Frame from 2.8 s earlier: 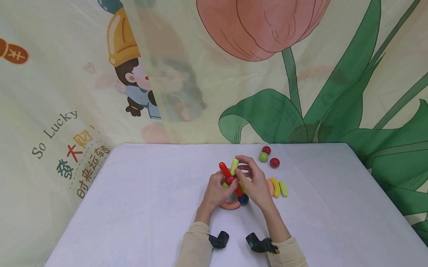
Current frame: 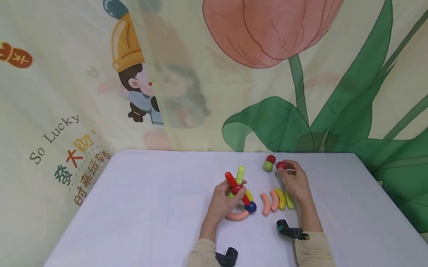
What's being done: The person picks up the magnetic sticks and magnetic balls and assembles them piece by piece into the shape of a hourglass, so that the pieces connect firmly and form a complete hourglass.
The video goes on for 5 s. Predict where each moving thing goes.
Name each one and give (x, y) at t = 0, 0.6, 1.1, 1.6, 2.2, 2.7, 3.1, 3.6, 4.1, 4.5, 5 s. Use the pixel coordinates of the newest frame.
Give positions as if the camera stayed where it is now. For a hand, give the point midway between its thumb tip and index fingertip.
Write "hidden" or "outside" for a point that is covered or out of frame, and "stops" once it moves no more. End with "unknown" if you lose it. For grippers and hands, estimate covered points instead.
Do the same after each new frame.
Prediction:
red magnetic ball: (281, 166) (278, 163) (274, 161) (266, 159) (255, 157) (249, 158) (245, 159) (239, 161) (231, 164) (226, 167) (225, 168)
right hand: (283, 164) (279, 161) (273, 160) (268, 158) (256, 159) (251, 160) (246, 162) (241, 164) (232, 167) (227, 170) (226, 171)

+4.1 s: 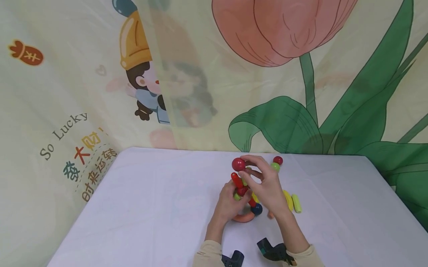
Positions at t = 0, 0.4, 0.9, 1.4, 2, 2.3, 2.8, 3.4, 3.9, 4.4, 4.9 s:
green magnetic ball: (276, 167) (276, 167) (276, 167) (276, 167) (276, 167) (276, 167) (276, 167) (276, 167) (276, 167) (274, 167) (277, 176)
right hand: (239, 168) (233, 171) (232, 172) (233, 172) (241, 166) (248, 163) (256, 162) (268, 160) (272, 163) (271, 170) (275, 174)

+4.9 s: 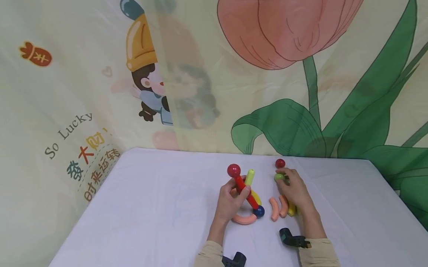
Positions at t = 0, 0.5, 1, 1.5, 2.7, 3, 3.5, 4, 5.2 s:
green magnetic ball: (280, 178) (281, 179) (278, 171) (278, 169) (259, 165) (257, 165) stops
right hand: (277, 176) (279, 175) (278, 168) (276, 165) (259, 164) (258, 164) (258, 164) (263, 178) (268, 202)

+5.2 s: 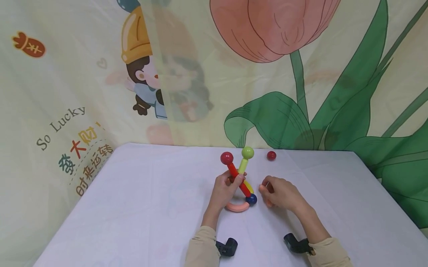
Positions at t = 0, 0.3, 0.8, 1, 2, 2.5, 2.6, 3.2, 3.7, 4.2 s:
pink curved magnetic stick: (265, 195) (265, 190) (264, 180) (263, 175) (260, 144) (252, 137) (251, 136) (244, 137) (237, 141) (235, 145)
right hand: (260, 191) (260, 187) (260, 175) (259, 169) (258, 138) (251, 131) (250, 131) (240, 132) (230, 139) (229, 145)

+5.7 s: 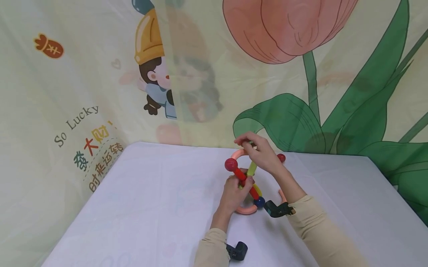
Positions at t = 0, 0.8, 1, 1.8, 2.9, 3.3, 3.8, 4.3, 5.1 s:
light green straight magnetic stick: (299, 197) (299, 197) (299, 197) (299, 197) (302, 198) (301, 192) (291, 186) (282, 183) (274, 177)
right hand: (238, 143) (259, 145) (266, 151) (290, 178) (298, 196) (296, 189) (289, 183) (280, 180) (273, 176)

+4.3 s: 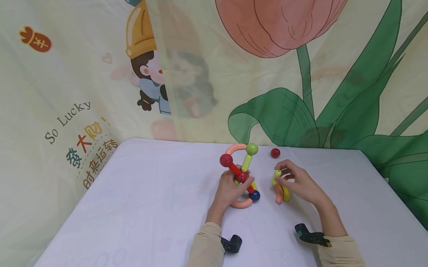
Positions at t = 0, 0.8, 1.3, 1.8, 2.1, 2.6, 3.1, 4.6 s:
light green straight magnetic stick: (276, 177) (268, 172) (263, 171) (260, 170) (257, 170) stops
right hand: (274, 175) (268, 171) (263, 171) (260, 170) (257, 171) (255, 171) (255, 171) (279, 157)

